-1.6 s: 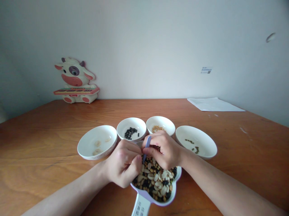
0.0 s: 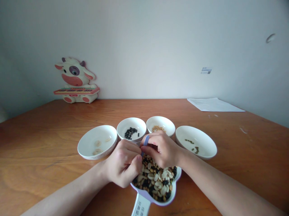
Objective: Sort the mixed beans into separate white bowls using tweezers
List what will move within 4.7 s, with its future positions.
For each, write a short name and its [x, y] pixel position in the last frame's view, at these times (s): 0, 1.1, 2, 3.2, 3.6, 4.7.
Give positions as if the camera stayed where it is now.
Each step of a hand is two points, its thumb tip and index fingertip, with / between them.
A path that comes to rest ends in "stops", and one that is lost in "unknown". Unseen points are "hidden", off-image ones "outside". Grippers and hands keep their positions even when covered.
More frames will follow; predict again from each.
purple tweezers: [145, 146] [147, 147] [148, 136] [150, 139] [149, 143] [147, 145]
left hand: [143, 157]/[138, 177] [143, 157]/[137, 177] [144, 159]/[140, 177] [144, 166]/[138, 181] stops
right hand: [142, 149]/[144, 155] [145, 150]/[149, 156] [144, 139]/[141, 144] [147, 141]/[152, 148] [146, 145]/[152, 152] [145, 147]/[151, 154]

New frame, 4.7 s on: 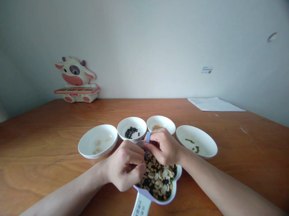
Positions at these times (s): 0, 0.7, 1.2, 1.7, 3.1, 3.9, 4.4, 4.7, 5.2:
purple tweezers: [147, 144] [149, 141] [152, 129] [147, 128] [148, 124] [151, 139] [149, 144] [147, 141] [144, 143]
left hand: [145, 164]/[137, 179] [144, 165]/[138, 179] [143, 167]/[135, 179] [144, 172]/[133, 177] [145, 175]/[133, 179] [144, 168]/[136, 180] [141, 160]/[135, 173] [140, 157]/[133, 169] [139, 155]/[131, 168]
right hand: [145, 146]/[151, 153] [147, 141]/[150, 150] [150, 130]/[148, 135] [144, 128]/[140, 132] [144, 122]/[142, 128] [147, 140]/[150, 146] [146, 146]/[149, 151] [145, 142]/[148, 148] [143, 144]/[142, 149]

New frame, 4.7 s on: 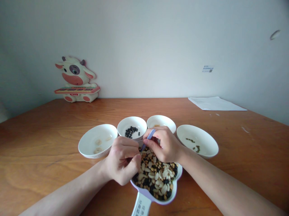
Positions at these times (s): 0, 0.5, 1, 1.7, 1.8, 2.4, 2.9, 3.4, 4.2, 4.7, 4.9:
purple tweezers: [147, 140] [145, 142] [147, 140] [145, 144] [145, 143] [145, 143] [145, 142] [146, 143] [148, 143] [146, 144] [148, 149]
left hand: [140, 156]/[133, 169] [139, 155]/[131, 168] [140, 156]/[131, 167] [140, 156]/[131, 168] [140, 156]/[132, 169] [141, 156]/[130, 169] [141, 158]/[131, 170] [143, 162]/[129, 168] [143, 159]/[129, 166] [141, 155]/[131, 166] [141, 156]/[130, 166]
right hand: [145, 141]/[148, 147] [143, 144]/[143, 148] [144, 141]/[147, 148] [143, 145]/[142, 150] [143, 145]/[143, 150] [142, 145]/[142, 148] [142, 144]/[141, 149] [143, 145]/[144, 151] [146, 146]/[149, 152] [144, 148]/[149, 154] [145, 151]/[152, 157]

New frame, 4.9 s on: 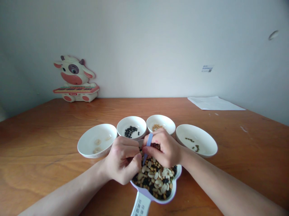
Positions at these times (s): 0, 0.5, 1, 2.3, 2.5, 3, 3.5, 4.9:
purple tweezers: [147, 148] [150, 161] [147, 159] stops
left hand: [141, 156]/[129, 166] [141, 157]/[129, 167] [141, 158]/[128, 168] [141, 161]/[129, 173] [141, 161]/[128, 170] [140, 162]/[128, 170] [139, 159]/[130, 170] [139, 159]/[133, 173]
right hand: [144, 150]/[151, 156] [146, 166]/[154, 167] [144, 163]/[155, 164] [143, 163]/[151, 165] [143, 163]/[151, 165] [142, 163]/[152, 163] [143, 162]/[151, 166] [145, 163]/[153, 164]

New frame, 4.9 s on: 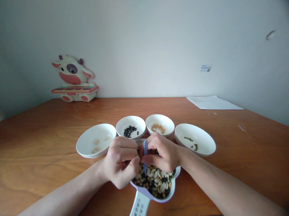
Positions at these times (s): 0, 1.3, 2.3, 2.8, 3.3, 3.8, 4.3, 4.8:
purple tweezers: [145, 158] [152, 137] [148, 147] [148, 152] [148, 157] [150, 159] [150, 163] [149, 163]
left hand: [138, 158]/[132, 172] [143, 163]/[128, 173] [141, 161]/[136, 175] [140, 160]/[132, 173] [140, 161]/[132, 174] stops
right hand: [144, 162]/[152, 163] [148, 137]/[150, 146] [145, 148]/[148, 154] [145, 156]/[153, 158] [145, 162]/[155, 161] [146, 164]/[153, 164] [146, 168]/[154, 166] [145, 167]/[153, 168]

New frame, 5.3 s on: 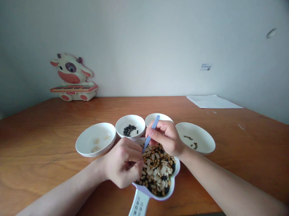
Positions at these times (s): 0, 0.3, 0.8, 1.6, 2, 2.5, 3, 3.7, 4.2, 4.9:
purple tweezers: [151, 133] [152, 133] [145, 151] [139, 156] [139, 157] [141, 155] [140, 156] stops
left hand: [142, 162]/[128, 169] [142, 160]/[132, 173] [138, 156]/[134, 169] [135, 154]/[126, 167] [135, 153]/[125, 167] [135, 153]/[128, 167] [135, 152]/[127, 167] [135, 149]/[133, 166] stops
right hand: [147, 130]/[148, 138] [149, 130]/[149, 137] [141, 153]/[147, 158] [138, 160]/[141, 162] [137, 159]/[142, 163] [138, 158]/[141, 163] stops

